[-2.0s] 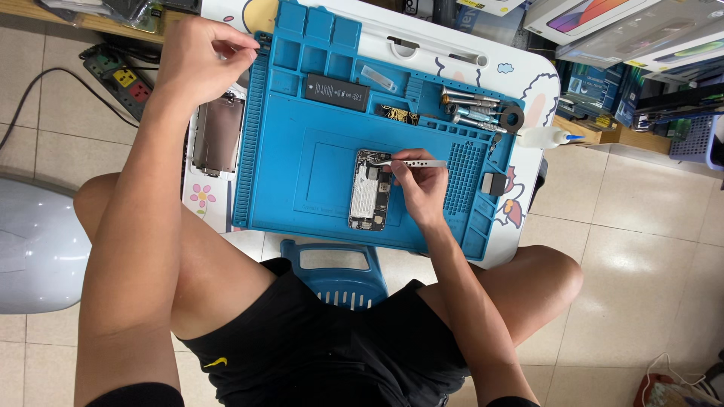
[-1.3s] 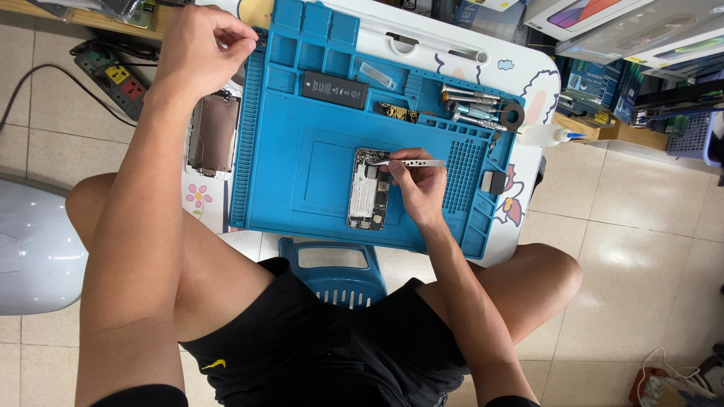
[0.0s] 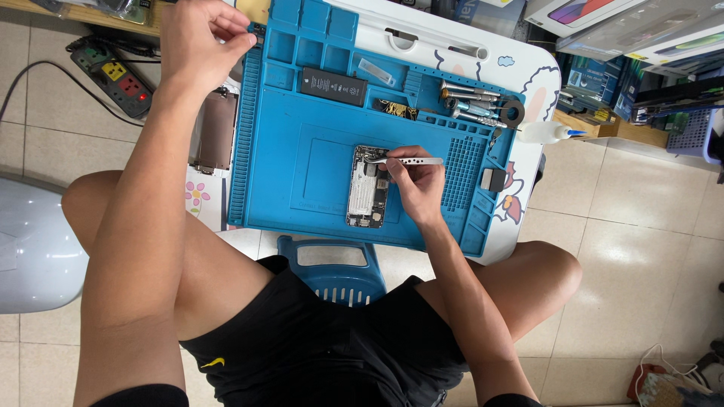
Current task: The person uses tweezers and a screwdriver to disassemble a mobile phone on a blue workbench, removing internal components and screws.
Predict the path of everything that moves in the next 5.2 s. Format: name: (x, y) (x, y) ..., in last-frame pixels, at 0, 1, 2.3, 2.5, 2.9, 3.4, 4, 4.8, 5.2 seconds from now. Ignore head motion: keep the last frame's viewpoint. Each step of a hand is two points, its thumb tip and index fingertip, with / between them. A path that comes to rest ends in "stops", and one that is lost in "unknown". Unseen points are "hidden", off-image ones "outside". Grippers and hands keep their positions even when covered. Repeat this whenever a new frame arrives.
metal tweezers: (409, 161) (410, 161) (408, 161) (408, 160) (408, 161) (408, 161) (410, 160) (418, 170) (403, 185)
left hand: (258, 36)/(252, 26) (254, 38)/(248, 29) (251, 35)/(249, 27) (249, 34)/(246, 27) (254, 39)/(252, 35) (252, 38)/(251, 33) (243, 29)/(239, 28) (357, 160)/(359, 143) (362, 150)/(359, 145)
right hand: (390, 160)/(387, 155) (389, 162)/(386, 156) (388, 162)/(386, 156) (389, 162)/(386, 155) (389, 161)/(386, 156) (388, 162)/(387, 155) (390, 161)/(387, 154) (396, 161)/(399, 158) (381, 172)/(378, 170)

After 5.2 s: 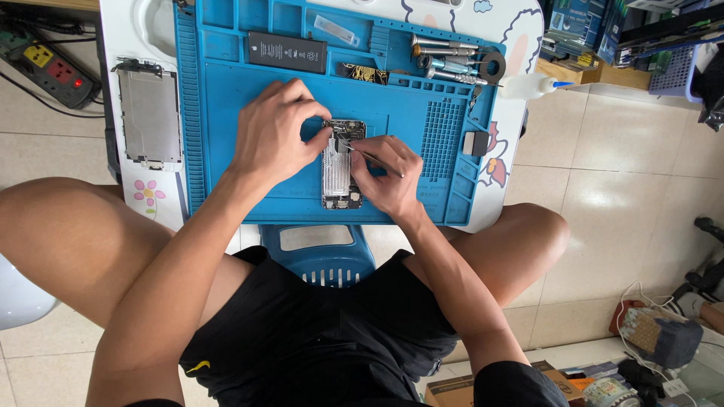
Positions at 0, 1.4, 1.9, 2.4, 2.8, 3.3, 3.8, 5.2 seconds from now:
metal tweezers: (378, 162) (378, 131) stops
right hand: (352, 150)/(349, 147) (357, 134)/(356, 127) (356, 134)/(356, 130) (355, 135)/(355, 132) (353, 134)/(355, 131) (355, 129)/(352, 128) (359, 127)/(353, 130) (360, 133)/(354, 127)

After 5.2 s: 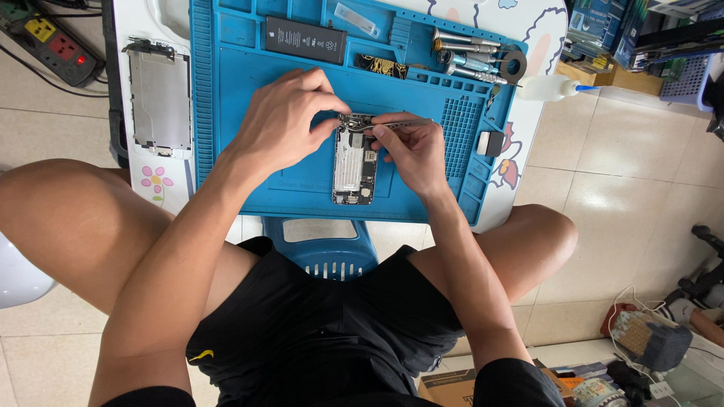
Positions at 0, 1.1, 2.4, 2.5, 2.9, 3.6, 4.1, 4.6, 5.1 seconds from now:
left hand: (338, 124)/(345, 110) (346, 133)/(339, 126) (345, 140)/(346, 120) (344, 141)/(345, 119) (344, 140)/(346, 119) (344, 141)/(344, 115) (345, 141)/(344, 115) (350, 143)/(348, 121) (349, 146)/(350, 128)

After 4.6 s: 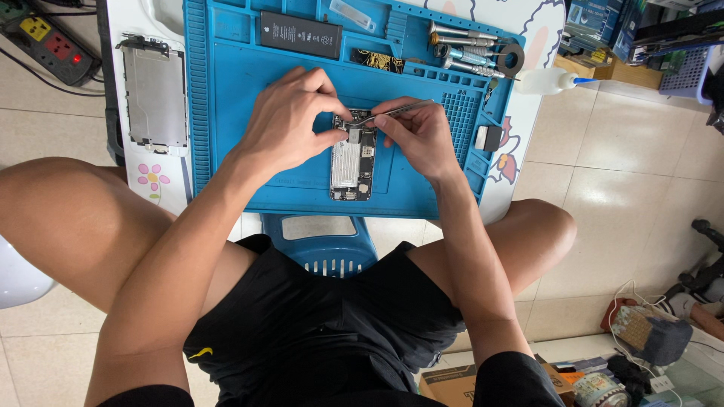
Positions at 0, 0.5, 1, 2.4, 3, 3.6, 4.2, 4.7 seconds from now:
metal tweezers: (390, 112) (395, 117) (411, 117) (405, 116) (399, 121) stops
right hand: (377, 119)/(371, 114) (378, 127)/(373, 118) (398, 122)/(391, 114) (389, 122)/(383, 114) (383, 125)/(380, 119) (385, 126)/(380, 119) (382, 116)/(379, 114) (381, 118)/(379, 112)

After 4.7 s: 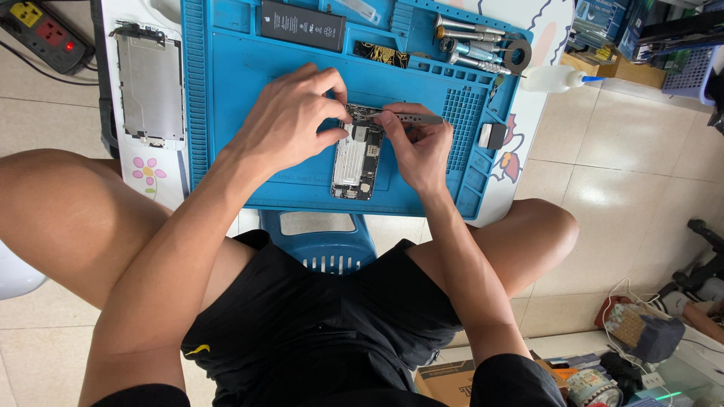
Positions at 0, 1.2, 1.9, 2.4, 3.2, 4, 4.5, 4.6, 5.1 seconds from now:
metal tweezers: (405, 118) (404, 117) (405, 117) (404, 117) (404, 117) (419, 117) (522, 120) (548, 120) (511, 124)
right hand: (385, 114)/(383, 108) (386, 114)/(381, 113) (387, 114)/(382, 111) (387, 116)/(383, 109) (386, 115)/(383, 110) (398, 113)/(395, 108) (509, 107)/(505, 102) (538, 109)/(533, 104) (500, 108)/(499, 100)

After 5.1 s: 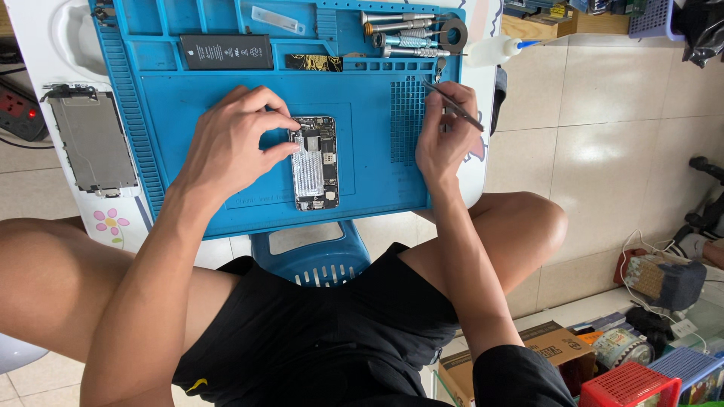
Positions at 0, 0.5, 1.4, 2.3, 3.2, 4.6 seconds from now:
metal tweezers: (455, 106) (446, 105) (446, 93) (446, 91) (438, 97) (434, 97)
right hand: (440, 93)/(438, 85) (429, 94)/(428, 86) (427, 90)/(424, 81) (426, 89)/(423, 81) (419, 93)/(413, 87) (413, 95)/(411, 88)

